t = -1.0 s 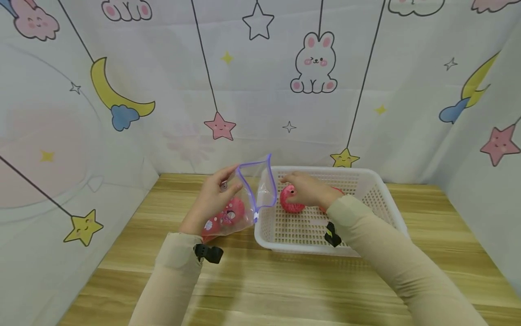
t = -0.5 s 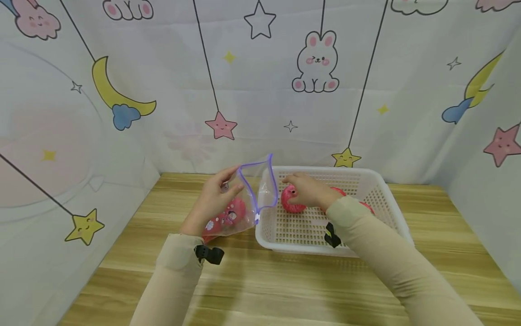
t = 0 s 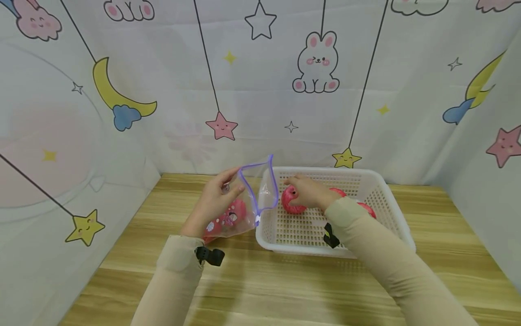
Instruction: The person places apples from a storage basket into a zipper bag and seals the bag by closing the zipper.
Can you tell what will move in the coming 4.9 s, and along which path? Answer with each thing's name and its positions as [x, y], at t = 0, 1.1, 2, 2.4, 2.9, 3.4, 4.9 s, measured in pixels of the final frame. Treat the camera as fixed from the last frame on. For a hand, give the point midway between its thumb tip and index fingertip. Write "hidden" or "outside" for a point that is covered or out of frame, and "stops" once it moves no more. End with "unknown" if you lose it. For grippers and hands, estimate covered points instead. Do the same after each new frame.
right hand: [282, 193] [284, 196] [283, 201] [284, 202] [284, 204] [284, 203] [285, 200]

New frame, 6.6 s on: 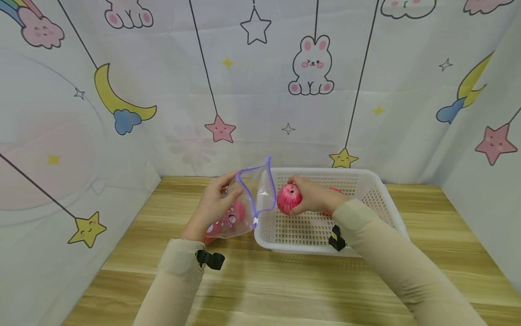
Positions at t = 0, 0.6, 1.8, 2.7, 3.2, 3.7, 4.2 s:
streaked red apple: [290, 199] [291, 195] [285, 195] [276, 196] [271, 197] [266, 198] [262, 197]
right hand: [283, 198] [284, 195] [279, 192] [270, 195] [264, 195] [258, 197] [255, 196]

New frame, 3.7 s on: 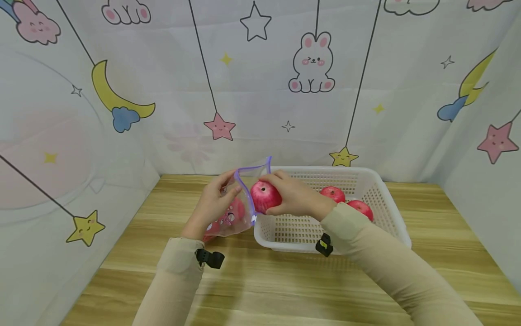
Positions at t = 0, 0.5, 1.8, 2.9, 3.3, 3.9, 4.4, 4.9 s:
clear zipper bag with purple rim: [239, 205] hidden [239, 205] [238, 196] [238, 193] [240, 195] stops
streaked red apple: [265, 197] [261, 196] [246, 196] [245, 192] [245, 185] [242, 191] stops
right hand: [258, 196] [255, 195] [255, 189] [279, 185] [283, 185] [288, 188] [295, 188] [298, 190]

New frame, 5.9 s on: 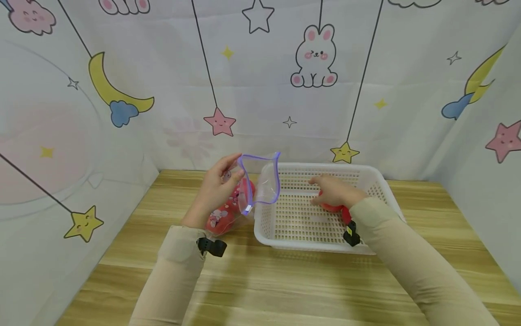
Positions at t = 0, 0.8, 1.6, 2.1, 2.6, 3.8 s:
right hand: [304, 192] [307, 192] [318, 194] stops

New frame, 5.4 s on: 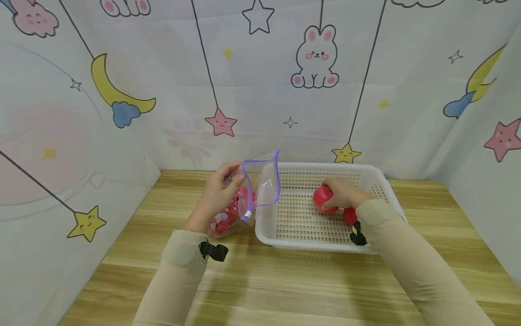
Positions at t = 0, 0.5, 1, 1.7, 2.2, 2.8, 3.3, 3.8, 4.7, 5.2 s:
red apple: [326, 199] [324, 197] [322, 196] [319, 197] [316, 196] [314, 197] [313, 197] [308, 196] [303, 194] [302, 192]
right hand: [316, 196] [315, 193] [313, 192] [309, 192] [307, 192] [305, 193] [304, 193] [300, 192] [295, 191] [294, 190]

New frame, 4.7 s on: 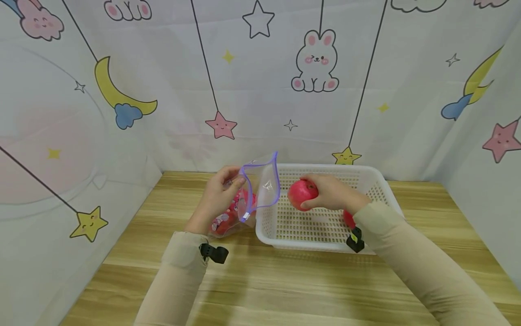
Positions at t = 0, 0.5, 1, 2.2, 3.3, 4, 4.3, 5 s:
red apple: [303, 195] [302, 193] [298, 192] [280, 194] [267, 193] [262, 192] [260, 193] [253, 194]
right hand: [295, 192] [294, 191] [290, 190] [273, 192] [260, 189] [252, 191] [250, 192] [258, 193]

